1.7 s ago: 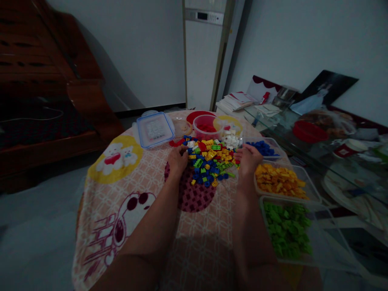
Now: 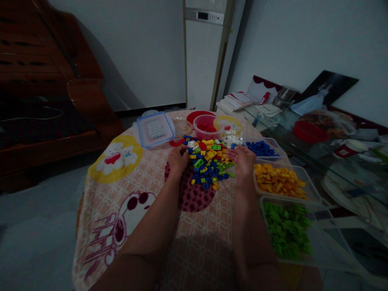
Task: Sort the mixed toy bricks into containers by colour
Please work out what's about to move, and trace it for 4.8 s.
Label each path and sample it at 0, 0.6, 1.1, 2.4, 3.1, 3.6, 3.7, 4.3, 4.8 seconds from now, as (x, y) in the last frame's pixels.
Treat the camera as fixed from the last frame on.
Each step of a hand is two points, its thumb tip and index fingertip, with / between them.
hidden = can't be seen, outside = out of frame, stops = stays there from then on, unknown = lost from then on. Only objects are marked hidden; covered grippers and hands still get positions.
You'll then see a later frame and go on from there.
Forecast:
right hand: (233, 146)/(236, 146) (230, 150)/(229, 150) (215, 166)/(213, 164) unknown

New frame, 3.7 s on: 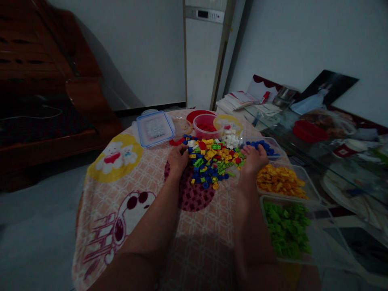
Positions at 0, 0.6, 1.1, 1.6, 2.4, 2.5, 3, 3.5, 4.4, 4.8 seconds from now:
small blue toy brick: hidden hidden hidden hidden hidden hidden hidden hidden (226, 150) (243, 149)
right hand: (250, 146)/(254, 143) (215, 160)/(212, 161) (212, 163)/(210, 160) (216, 161)/(212, 164) (212, 164)/(211, 168) (214, 164)/(212, 168) (246, 147)/(247, 142) (216, 160)/(217, 162) (224, 150)/(224, 148) (251, 148)/(259, 142)

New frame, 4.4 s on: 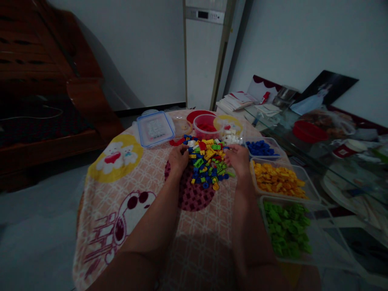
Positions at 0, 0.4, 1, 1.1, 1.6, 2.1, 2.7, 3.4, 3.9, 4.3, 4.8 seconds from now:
small blue toy brick: (226, 150) (243, 149) hidden hidden hidden hidden hidden hidden hidden hidden hidden
right hand: (224, 151)/(224, 148) (251, 148)/(259, 143) (201, 168)/(201, 167) (200, 170)/(201, 167) (205, 166)/(200, 163) (245, 148)/(252, 142) (204, 163)/(203, 164) (221, 163)/(217, 163) (215, 167)/(214, 168) (214, 171)/(214, 172) (233, 149)/(233, 147)

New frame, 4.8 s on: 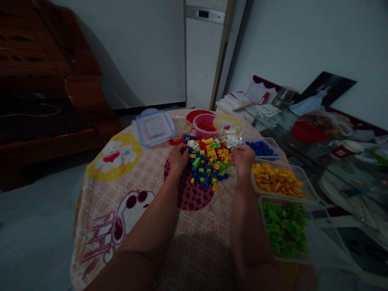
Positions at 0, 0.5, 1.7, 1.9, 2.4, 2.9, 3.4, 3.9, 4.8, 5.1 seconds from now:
small blue toy brick: (230, 150) (233, 146) (231, 148) (242, 147) hidden hidden hidden hidden hidden hidden
right hand: (232, 149)/(233, 147) (234, 147)/(231, 145) (232, 148)/(229, 146) (250, 149)/(252, 144) (222, 161)/(221, 168) (217, 168)/(217, 176) (215, 164)/(213, 167) (211, 174)/(209, 174) (214, 167)/(214, 168) (238, 148)/(237, 146)

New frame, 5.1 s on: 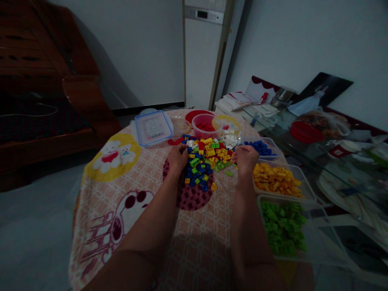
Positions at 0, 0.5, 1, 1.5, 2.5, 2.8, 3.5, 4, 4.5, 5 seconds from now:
right hand: (237, 148)/(236, 146) (229, 149)/(226, 148) (209, 169)/(203, 167) (217, 154)/(215, 154) (201, 167)/(207, 173) (202, 172)/(205, 176) (206, 171)/(205, 174) (238, 147)/(239, 144) (231, 150)/(229, 150) (212, 174)/(206, 174)

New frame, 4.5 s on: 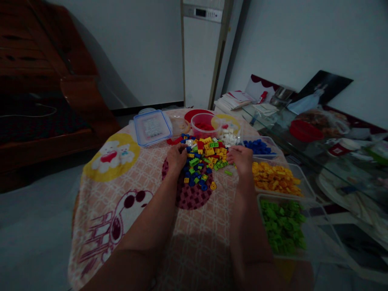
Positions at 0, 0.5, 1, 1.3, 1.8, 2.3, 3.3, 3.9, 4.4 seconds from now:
right hand: (230, 149)/(228, 149) (211, 174)/(205, 173) (210, 164)/(209, 164) (238, 146)/(239, 143) (239, 145)/(238, 144) (205, 164)/(200, 166) (243, 148)/(246, 145) (193, 167)/(191, 166) (195, 164)/(193, 166)

